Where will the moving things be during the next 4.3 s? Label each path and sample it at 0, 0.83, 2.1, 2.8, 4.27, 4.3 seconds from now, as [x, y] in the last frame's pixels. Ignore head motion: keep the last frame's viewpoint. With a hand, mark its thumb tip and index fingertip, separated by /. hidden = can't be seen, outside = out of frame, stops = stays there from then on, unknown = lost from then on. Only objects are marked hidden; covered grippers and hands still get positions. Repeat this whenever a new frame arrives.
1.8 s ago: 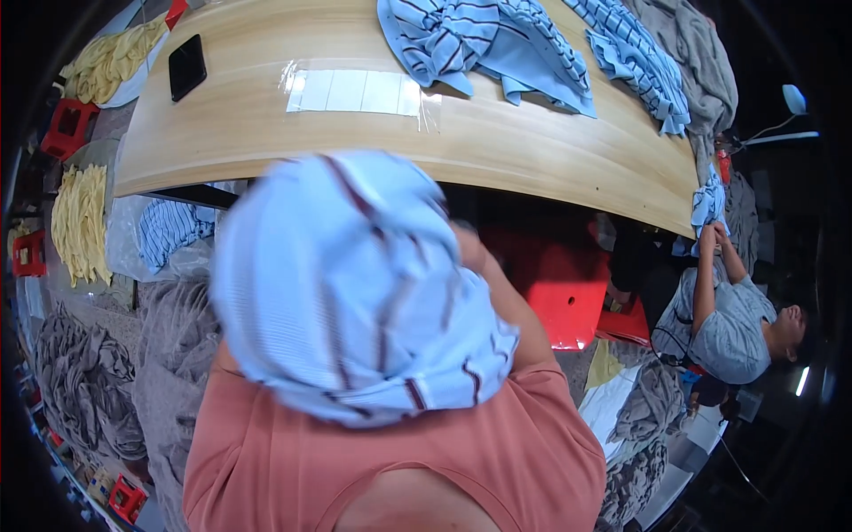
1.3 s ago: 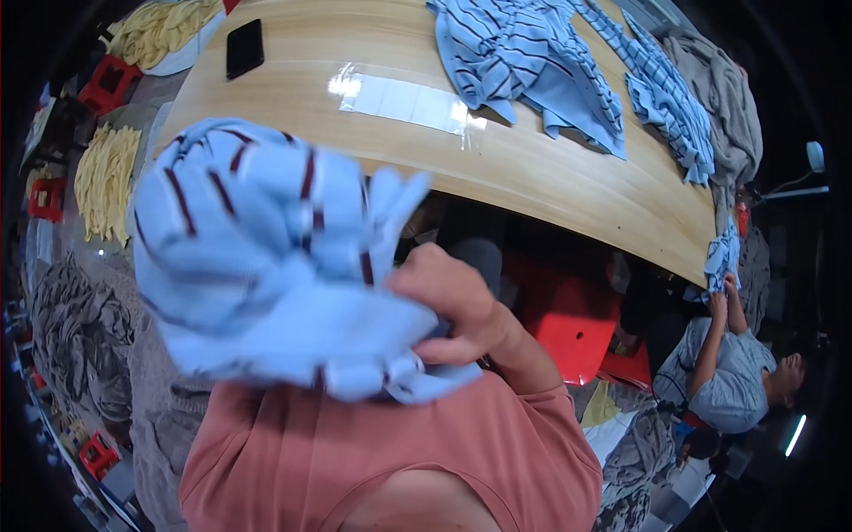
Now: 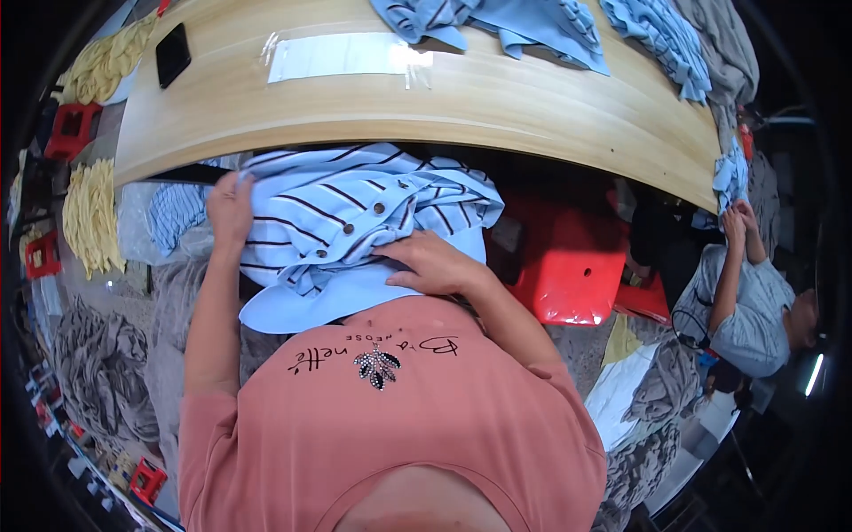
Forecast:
light blue striped shirt: [362, 229] [388, 250] [162, 361] [373, 222] [392, 230] [391, 232]
left hand: [249, 178]/[244, 175] [120, 193]/[129, 152] [81, 299]/[91, 236] [417, 302]/[443, 277] [400, 203]/[404, 195] [400, 201]/[405, 194]
right hand: [392, 283]/[379, 257] [677, 268]/[686, 255] [323, 253]/[302, 241] [442, 263]/[455, 224] [413, 229]/[411, 223] [413, 229]/[411, 223]

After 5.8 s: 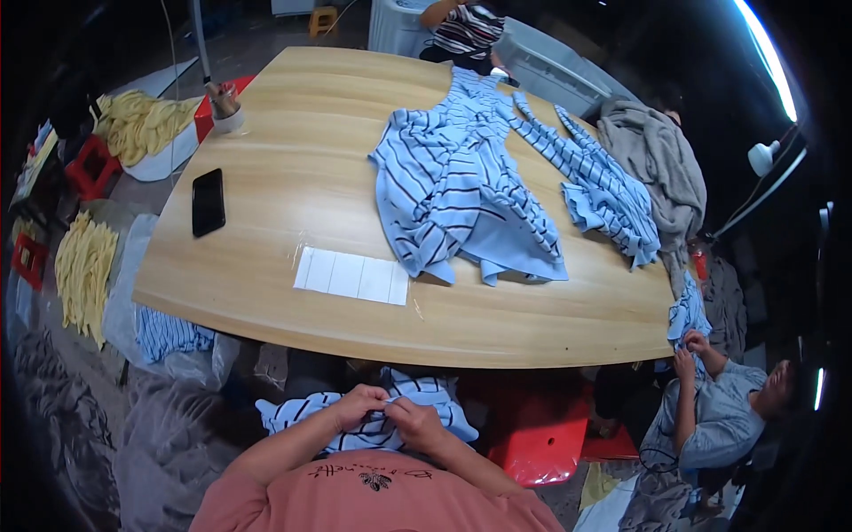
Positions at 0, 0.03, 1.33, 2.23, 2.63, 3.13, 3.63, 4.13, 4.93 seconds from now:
light blue striped shirt: [373, 418] [374, 414] [374, 417] [389, 420] [394, 420] [403, 420] stops
left hand: [386, 405]/[388, 408] [386, 404]/[388, 406] [378, 401]/[378, 401] [412, 401]/[421, 393] [429, 406]/[434, 391] [439, 415]/[441, 413] [438, 415]/[438, 416] [449, 406]/[443, 413] [437, 421]/[436, 420]
right hand: [401, 417]/[390, 411] [400, 416]/[390, 409] [384, 404]/[389, 397] [425, 423]/[429, 410] [437, 427]/[441, 412] [447, 426]/[452, 419] [449, 425]/[449, 418] [453, 428]/[455, 420] [452, 428]/[448, 421]

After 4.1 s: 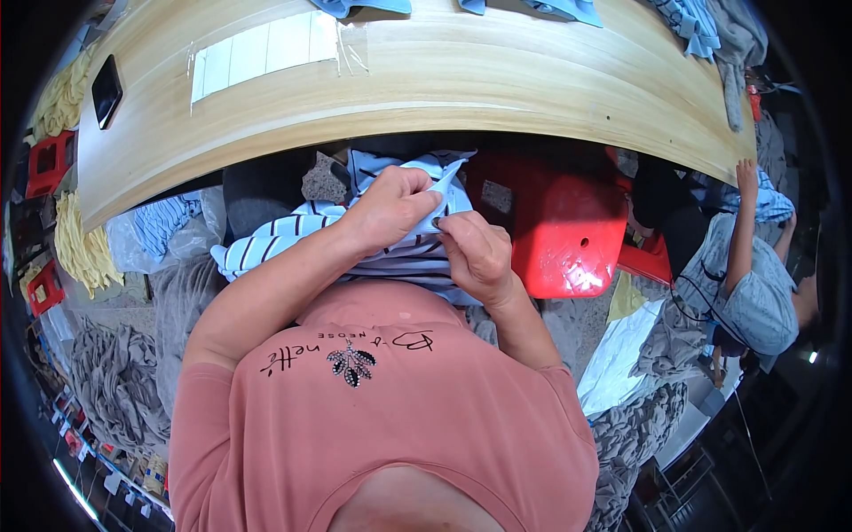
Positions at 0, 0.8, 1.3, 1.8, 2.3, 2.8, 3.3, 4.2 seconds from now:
left hand: [436, 200]/[430, 211] [419, 225]/[417, 224] [407, 248]/[408, 239] [410, 251]/[408, 244] [415, 254]/[408, 249] [405, 246]/[402, 242] [336, 228]/[341, 223] [385, 211]/[385, 205]
right hand: [444, 233]/[442, 223] [442, 233]/[432, 224] [419, 256]/[423, 248] [415, 261]/[421, 243] [420, 260]/[424, 248] [421, 250]/[421, 242] [420, 245]/[415, 232] [405, 244]/[396, 234]

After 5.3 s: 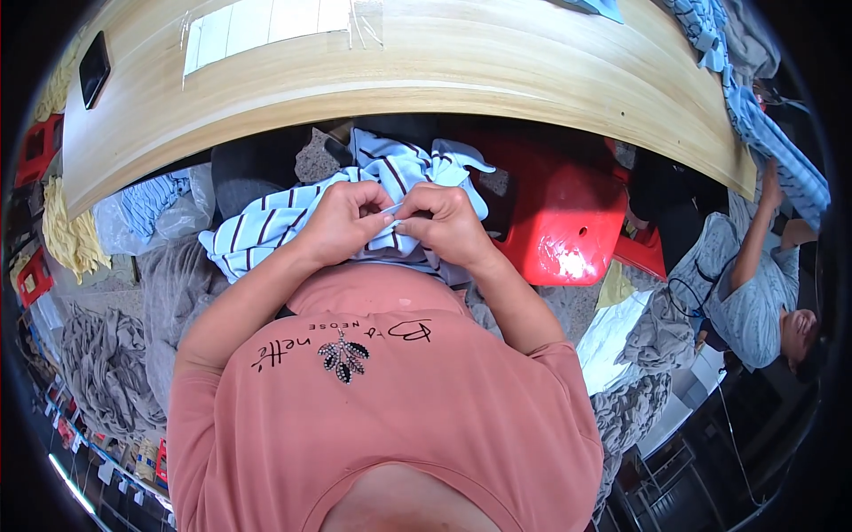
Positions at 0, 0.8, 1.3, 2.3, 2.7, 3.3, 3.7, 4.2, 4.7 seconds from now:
light blue striped shirt: [357, 210] [351, 209] [350, 208] [374, 210] [377, 208] [372, 207] stops
left hand: [388, 216]/[386, 215] [388, 219]/[388, 212] [390, 216]/[389, 212] [417, 189]/[415, 187] [436, 196]/[433, 196] [424, 206]/[420, 209] [416, 212]/[414, 210] [400, 205]/[405, 204] [415, 198]/[420, 191]
right hand: [401, 228]/[402, 220] [404, 223]/[402, 211] [407, 224]/[412, 224] [450, 222]/[447, 210] [452, 220]/[451, 210] [439, 211]/[435, 203] [426, 225]/[430, 211] [424, 199]/[423, 187] [442, 212]/[441, 202]

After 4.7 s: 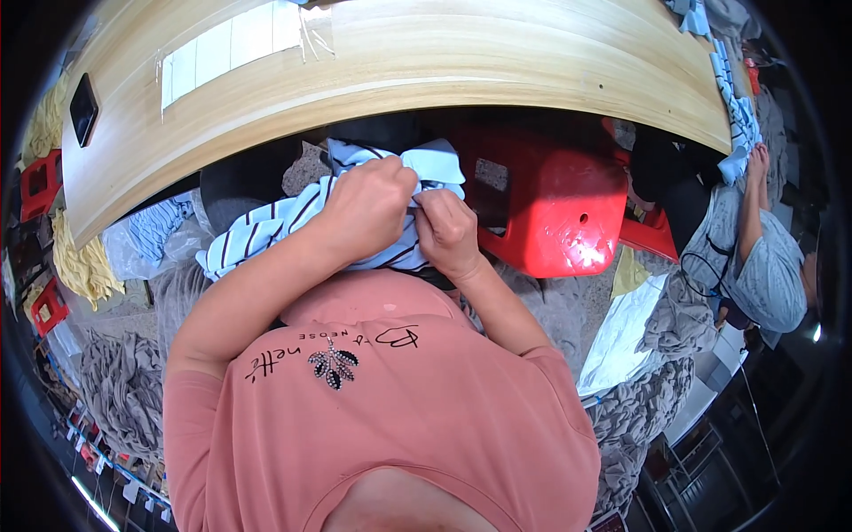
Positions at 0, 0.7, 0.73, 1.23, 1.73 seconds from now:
left hand: [394, 199]/[397, 191] [402, 178]/[395, 181] [402, 177]/[394, 181] [402, 193]/[399, 196] [409, 206]/[402, 210]
right hand: [426, 211]/[422, 200] [428, 212]/[423, 204] [429, 211]/[423, 203] [427, 219]/[421, 209] [426, 229]/[416, 216]

